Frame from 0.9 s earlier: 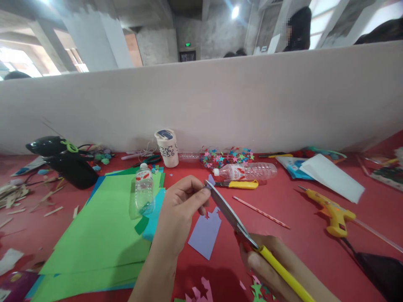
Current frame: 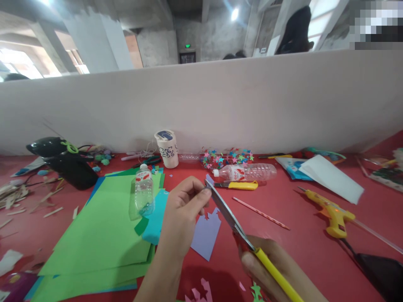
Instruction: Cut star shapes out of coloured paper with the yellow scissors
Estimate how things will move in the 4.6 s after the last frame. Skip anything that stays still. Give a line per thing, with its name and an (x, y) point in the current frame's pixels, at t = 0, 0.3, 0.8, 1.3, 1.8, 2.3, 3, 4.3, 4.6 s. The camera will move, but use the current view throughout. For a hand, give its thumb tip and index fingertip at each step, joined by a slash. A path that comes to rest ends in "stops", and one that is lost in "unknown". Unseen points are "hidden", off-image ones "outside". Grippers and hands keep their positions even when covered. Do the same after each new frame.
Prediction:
yellow-handled scissors: (253, 249) (254, 249) (277, 225) (309, 226) (297, 227) (299, 226) (285, 223) (338, 220) (301, 214)
purple paper sheet: (206, 235) (206, 235) (206, 235) (206, 235) (206, 235) (213, 228) (226, 215) (281, 267) (241, 265)
small purple paper cutout: (210, 182) (209, 182) (223, 214) hidden hidden hidden hidden hidden hidden
left hand: (210, 189)/(205, 201) (210, 191)/(206, 201) (223, 221)/(223, 227) (226, 237)/(222, 229) (210, 229)/(209, 212) (220, 230)/(219, 220) (215, 193)/(206, 196) (280, 261)/(265, 220) (266, 246)/(251, 204)
right hand: (243, 249)/(258, 272) (239, 248)/(260, 274) (261, 223)/(277, 257) (290, 224)/(309, 260) (277, 223)/(292, 250) (273, 223)/(295, 250) (259, 224)/(282, 249) (287, 203)/(289, 233) (265, 218)/(276, 240)

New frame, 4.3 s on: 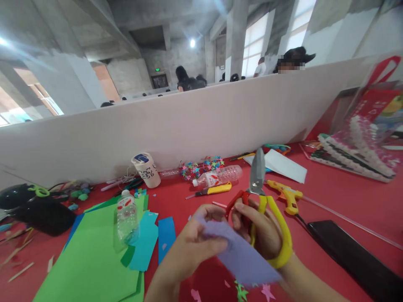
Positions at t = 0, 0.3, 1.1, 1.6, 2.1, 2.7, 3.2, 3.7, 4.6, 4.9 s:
yellow-handled scissors: (260, 204) (244, 206) (248, 208) (221, 229) (217, 241) stops
purple paper sheet: (241, 253) (215, 262) (201, 219) (144, 210) (154, 215) (154, 217) stops
left hand: (228, 247)/(224, 218) (225, 239)/(214, 206) (219, 219)/(220, 241) (169, 196)/(173, 205) (171, 200)/(177, 203) (174, 203)/(179, 206) (175, 201)/(175, 200) stops
right hand: (231, 200)/(236, 223) (222, 216)/(233, 231) (222, 214)/(235, 233) (211, 241)/(223, 247) (204, 249)/(220, 258) (205, 244)/(219, 259) (204, 246)/(217, 268) (202, 245)/(218, 263) (202, 247)/(220, 261) (202, 246)/(220, 259)

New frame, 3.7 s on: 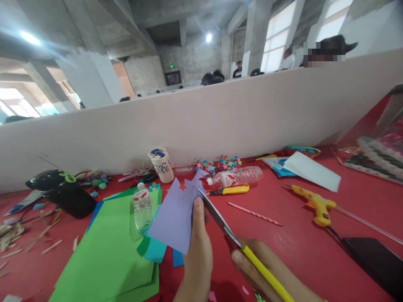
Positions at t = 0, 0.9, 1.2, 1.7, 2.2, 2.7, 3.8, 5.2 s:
yellow-handled scissors: (242, 247) (242, 246) (243, 246) (267, 226) (264, 240) (263, 242) (247, 245) (247, 252)
purple paper sheet: (174, 214) (174, 215) (174, 214) (192, 203) (194, 232) (191, 235) (205, 227) (207, 236)
left hand: (196, 200)/(192, 196) (196, 199)/(194, 197) (195, 199)/(195, 197) (184, 193)/(182, 187) (199, 203)/(188, 203) (196, 203)/(190, 205) (196, 197)/(187, 197) (199, 199)/(190, 198)
right hand: (230, 248)/(244, 269) (231, 250)/(246, 266) (230, 248)/(246, 264) (259, 232)/(273, 248) (255, 251)/(273, 255) (252, 252)/(272, 256) (237, 252)/(250, 266) (234, 256)/(246, 274)

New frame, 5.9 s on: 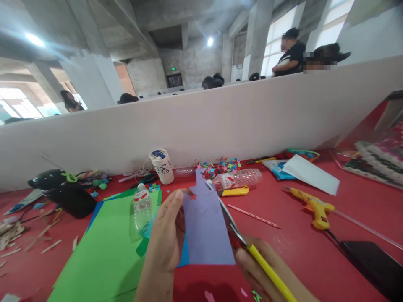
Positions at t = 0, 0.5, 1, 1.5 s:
yellow-handled scissors: (248, 246) (256, 235) (245, 247) (242, 256)
purple paper sheet: (207, 225) (200, 185) (174, 199) (160, 209)
left hand: (187, 191)/(191, 195) (189, 195)/(190, 190) (185, 203)/(179, 200) (183, 198)/(189, 205)
right hand: (236, 245)/(246, 267) (241, 233)/(256, 258) (231, 246)/(243, 264) (234, 262)/(247, 280)

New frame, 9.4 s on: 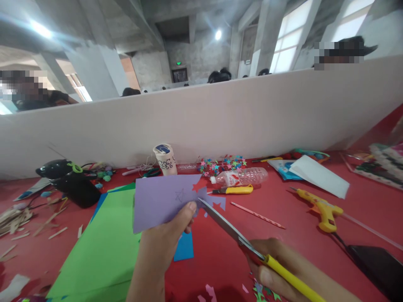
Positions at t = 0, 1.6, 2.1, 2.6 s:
yellow-handled scissors: (263, 258) hidden hidden (253, 257)
purple paper sheet: (167, 202) (176, 210) stops
left hand: (193, 200)/(191, 223) (199, 197)/(205, 219) (202, 198)/(208, 220) (202, 197)/(209, 216)

